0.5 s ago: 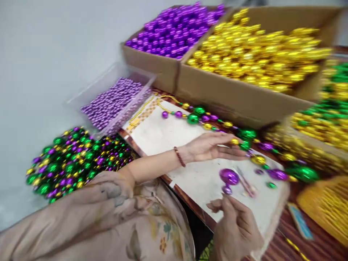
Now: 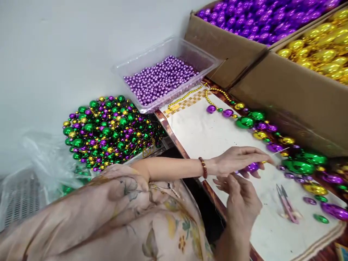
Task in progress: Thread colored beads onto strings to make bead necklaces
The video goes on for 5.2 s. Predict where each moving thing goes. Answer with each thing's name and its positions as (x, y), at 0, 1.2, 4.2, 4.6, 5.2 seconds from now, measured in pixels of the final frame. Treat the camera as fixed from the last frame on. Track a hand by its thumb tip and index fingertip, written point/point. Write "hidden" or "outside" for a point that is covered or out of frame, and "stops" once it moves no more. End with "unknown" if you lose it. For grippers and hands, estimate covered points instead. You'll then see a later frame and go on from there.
long beading needle with thread: (275, 154) (255, 191) (249, 195) hidden hidden
large purple bead: (252, 167) (194, 176) (196, 123) stops
small gold bead: (262, 166) hidden (197, 130) stops
small lavender bead: (243, 173) hidden (196, 118) stops
left hand: (268, 156)/(271, 162) (206, 178)/(200, 181) unknown
right hand: (234, 176)/(235, 177) (226, 181)/(236, 189) unknown

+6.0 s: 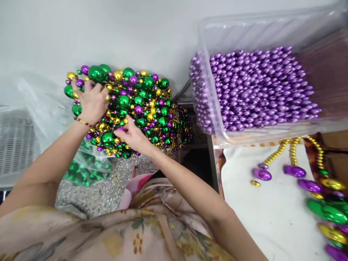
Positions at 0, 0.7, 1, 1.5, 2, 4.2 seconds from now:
pile of multicolored bead necklaces: (125, 112) (121, 109) (123, 113) (128, 114) (122, 111) (117, 112)
left hand: (108, 99)/(110, 97) (109, 94)/(112, 86) (103, 98)/(101, 86) (99, 101)/(100, 88) (98, 98)/(94, 89) (187, 113)/(184, 112)
right hand: (115, 131)/(125, 115) (176, 143)/(174, 142) (153, 137)/(154, 121) (153, 140)/(151, 126) (148, 144)/(142, 132) unknown

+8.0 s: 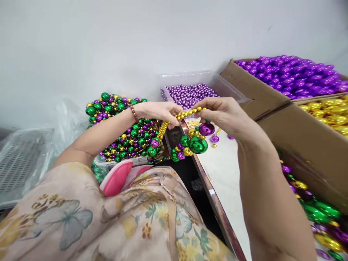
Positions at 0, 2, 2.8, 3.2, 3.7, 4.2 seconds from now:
pile of multicolored bead necklaces: (122, 130) (122, 130) (126, 121) (124, 124) (126, 118) (122, 115)
green, gold and purple bead necklace: (182, 138) (120, 90) hidden hidden hidden hidden
left hand: (182, 125)/(181, 121) (92, 88)/(82, 93) (110, 112)/(105, 110) (106, 112)/(101, 109) (108, 106)/(103, 102) (159, 114)/(158, 116)
right hand: (193, 114)/(192, 114) (146, 91)/(149, 89) (140, 122)/(145, 115) (138, 121)/(140, 114) (149, 143)/(147, 136) (165, 156)/(161, 155)

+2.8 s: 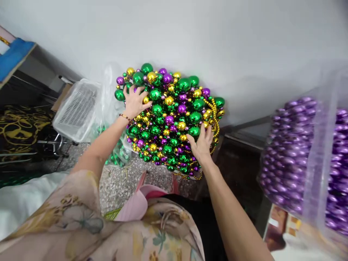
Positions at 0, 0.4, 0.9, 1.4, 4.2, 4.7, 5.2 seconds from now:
pile of multicolored bead necklaces: (169, 120) (165, 122) (173, 123) (176, 126) stops
left hand: (153, 103)/(149, 95) (148, 100)/(145, 93) (151, 99)/(147, 87) (233, 166)/(229, 161) unknown
right hand: (187, 135)/(201, 125) (185, 131)/(196, 120) (182, 175)/(186, 163) (194, 218)/(189, 207) outside outside outside

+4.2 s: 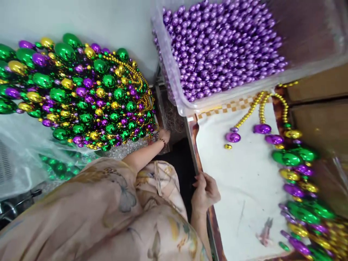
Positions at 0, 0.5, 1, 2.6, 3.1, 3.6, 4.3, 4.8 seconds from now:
long beading needle with thread: (241, 216) (241, 216) (241, 216) (242, 216) outside (247, 245) hidden hidden
right hand: (201, 174)/(199, 173) (205, 181)/(202, 175) (247, 254)/(231, 240) (246, 239)/(238, 233) outside (250, 257)/(243, 246) outside unknown

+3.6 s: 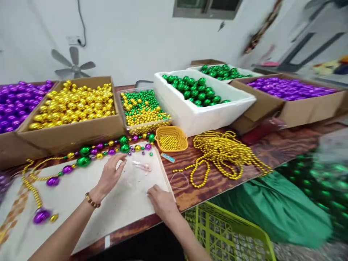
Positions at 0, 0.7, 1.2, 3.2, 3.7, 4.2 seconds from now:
long beading needle with thread: (147, 194) hidden hidden hidden hidden (155, 160)
left hand: (125, 161)/(127, 156) (205, 116)/(203, 101) (201, 94)/(199, 96) (191, 99)/(188, 104) (191, 98)/(188, 103) (187, 98)/(187, 100)
right hand: (152, 195)/(149, 196) (207, 101)/(207, 103) unknown

